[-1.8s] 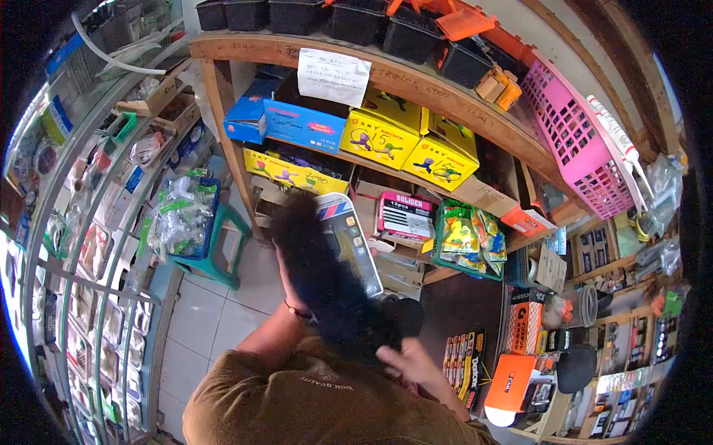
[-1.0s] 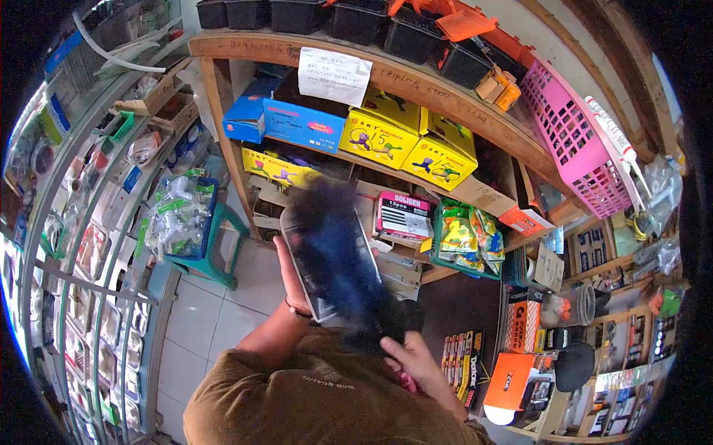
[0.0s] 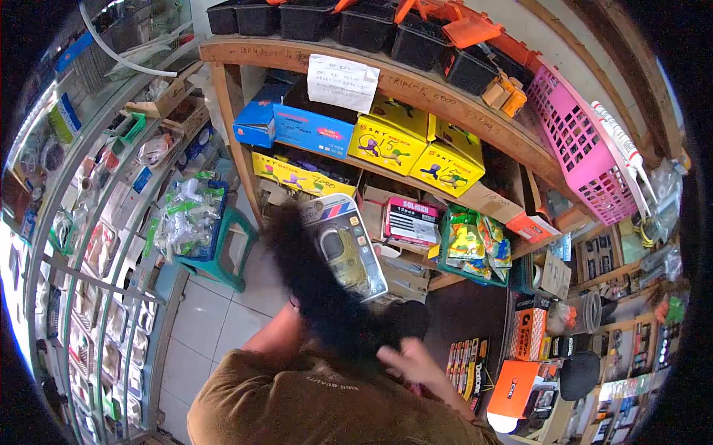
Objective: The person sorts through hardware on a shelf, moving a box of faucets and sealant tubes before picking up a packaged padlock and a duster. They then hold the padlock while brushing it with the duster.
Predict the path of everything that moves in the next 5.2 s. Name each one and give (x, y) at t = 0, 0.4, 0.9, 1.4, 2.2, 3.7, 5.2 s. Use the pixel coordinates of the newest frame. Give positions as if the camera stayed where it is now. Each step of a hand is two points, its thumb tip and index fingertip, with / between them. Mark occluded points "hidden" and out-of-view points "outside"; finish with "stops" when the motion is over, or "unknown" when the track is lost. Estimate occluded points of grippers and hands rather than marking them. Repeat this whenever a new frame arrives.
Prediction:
packaged padlock: (339, 251) (323, 257) (327, 259) (337, 265) (352, 298) (348, 283) (356, 268)
dark blue feather duster: (323, 291) (357, 270) (370, 266) (398, 265) (363, 226) (356, 309) (345, 306)
left hand: (287, 232)/(349, 217) (278, 238)/(333, 219) (275, 239)/(328, 220) (292, 242)/(348, 228) (329, 278)/(332, 279) (333, 266)/(358, 259) (337, 248)/(373, 240)
right hand: (374, 364)/(391, 367) (386, 336)/(394, 358) (386, 339)/(399, 361) (412, 319)/(411, 331) (380, 323)/(380, 321) (403, 360)/(406, 360) (391, 361)/(405, 380)

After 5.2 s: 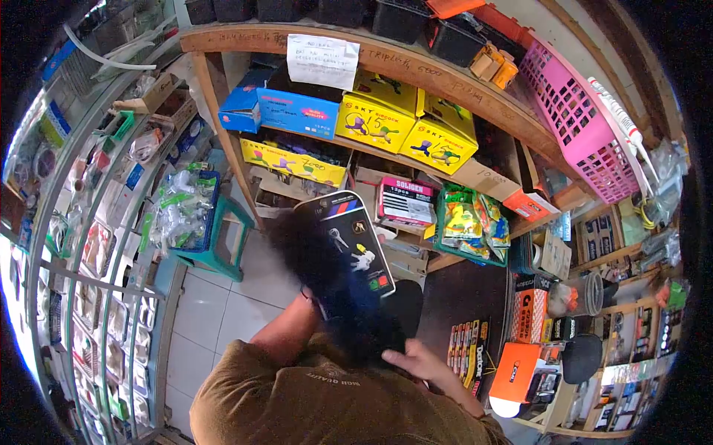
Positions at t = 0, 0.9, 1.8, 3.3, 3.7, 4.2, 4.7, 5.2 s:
dark blue feather duster: (336, 289) (339, 279) (355, 278) (358, 276) (326, 287) (324, 296) (311, 298) (330, 292)
right hand: (385, 346)/(402, 365) (382, 341)/(395, 363) (380, 346)/(395, 366) (381, 346)/(395, 364) (380, 343)/(393, 363) (373, 361)/(396, 368) (367, 354)/(388, 361) (376, 351)/(387, 357)

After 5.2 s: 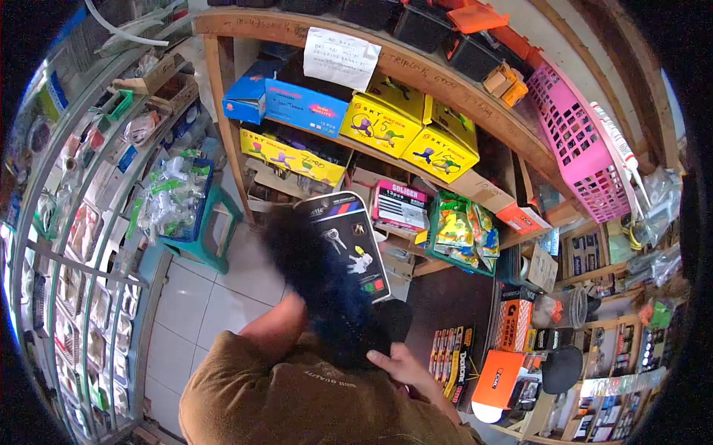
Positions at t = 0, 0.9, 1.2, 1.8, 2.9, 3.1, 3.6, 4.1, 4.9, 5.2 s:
packaged padlock: (342, 251) (332, 246) (324, 247) (341, 242) (330, 243) (328, 247) (313, 249) (307, 246) (348, 245) (357, 264)
dark blue feather duster: (325, 291) (345, 264) (366, 251) (329, 277) (303, 291) (340, 260) (349, 254) (328, 267) (334, 288) (369, 295)
left hand: (326, 232)/(365, 229) (329, 225)/(360, 221) (322, 219)/(356, 216) (322, 220)/(360, 218) (318, 224)/(352, 221) (318, 217)/(353, 216) (301, 222)/(341, 218) (284, 220)/(320, 212) (329, 225)/(368, 222) (351, 237)/(383, 237)
right hand: (369, 353)/(379, 359) (367, 333)/(382, 354) (380, 323)/(386, 344) (373, 331)/(383, 349) (364, 341)/(379, 356) (365, 335)/(377, 353) (377, 314)/(383, 342) (369, 328)/(377, 347) (376, 355)/(382, 373) (410, 350)/(409, 368)

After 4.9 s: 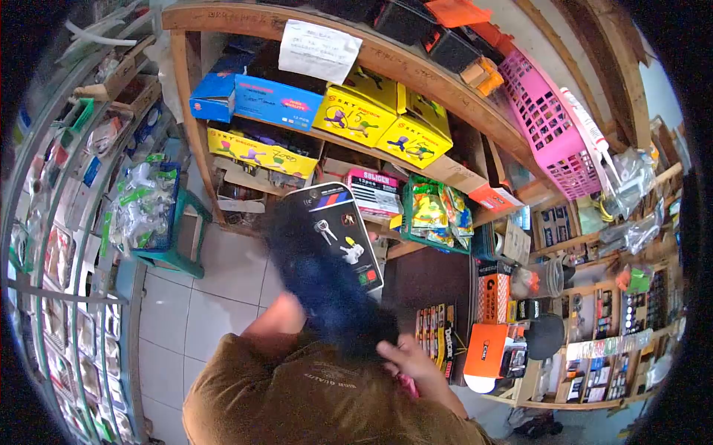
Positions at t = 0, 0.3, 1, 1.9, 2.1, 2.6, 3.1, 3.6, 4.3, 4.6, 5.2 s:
packaged padlock: (336, 241) (347, 258) (406, 266) (420, 253) (418, 253) (418, 254) (403, 256) (415, 263) (403, 259) (407, 264) (404, 266)
dark blue feather duster: (325, 284) (361, 287) (391, 298) (397, 281) (393, 295) (403, 282) (394, 296) (407, 304) (454, 254) (430, 265) (425, 276)
left hand: (316, 223)/(354, 216) (339, 233)/(369, 229) (398, 249)/(417, 242) (413, 241)/(431, 234) (407, 236)/(432, 231) (403, 238)/(428, 231) (394, 244)/(414, 235) (399, 244)/(432, 238) (389, 239)/(417, 232) (400, 242)/(429, 235) (405, 241)/(432, 233)
right hand: (376, 344)/(384, 360) (407, 335)/(408, 352) (429, 342)/(429, 351) (434, 331)/(439, 340) (441, 332)/(437, 334) (443, 321)/(435, 326) (443, 325)/(431, 330) (448, 346)/(443, 347) (459, 318)/(449, 328) (445, 328)/(438, 337) (446, 335)/(446, 345)

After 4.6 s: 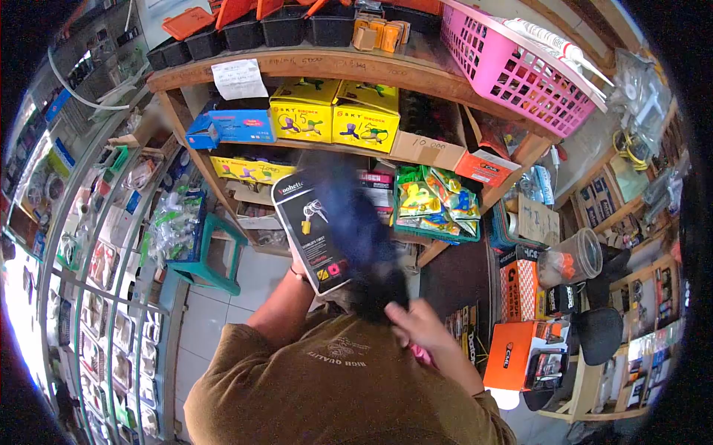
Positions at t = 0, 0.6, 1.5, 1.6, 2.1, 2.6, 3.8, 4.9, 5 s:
packaged padlock: (321, 229) (323, 233) (321, 228) (325, 223) (308, 209) (285, 205) (281, 220) (287, 218) (283, 224)
dark blue feather duster: (356, 231) (354, 245) (358, 249) (393, 223) (354, 215) (340, 222) (320, 226) (298, 264) (309, 243)
left hand: (309, 207)/(343, 198) (316, 207)/(352, 198) (308, 206)/(340, 198) (306, 209)/(335, 203) (286, 193)/(311, 185) (268, 182)/(301, 171) (263, 200)/(291, 186) (269, 208)/(299, 199) (269, 203)/(297, 193)
right hand: (384, 307)/(386, 321) (389, 317)/(399, 333) (392, 318)/(397, 335) (393, 310)/(398, 329) (366, 290)/(371, 309) (356, 287)/(360, 311) (346, 297)/(357, 318) (340, 319)/(358, 336) (349, 302)/(360, 320)

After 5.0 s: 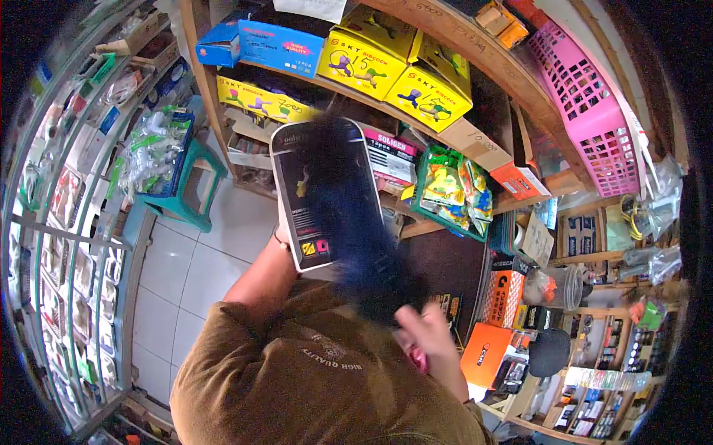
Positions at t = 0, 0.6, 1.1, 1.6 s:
packaged padlock: (325, 194) (337, 186) (340, 190) (344, 191)
dark blue feather duster: (354, 225) (320, 252) (316, 251) (324, 242)
left hand: (312, 162)/(350, 158) (312, 177)/(347, 173) (323, 161)/(364, 160) (336, 177)/(366, 167)
right hand: (397, 307)/(401, 325) (382, 321)/(390, 334) (377, 326)/(385, 332) (377, 324)/(388, 340)

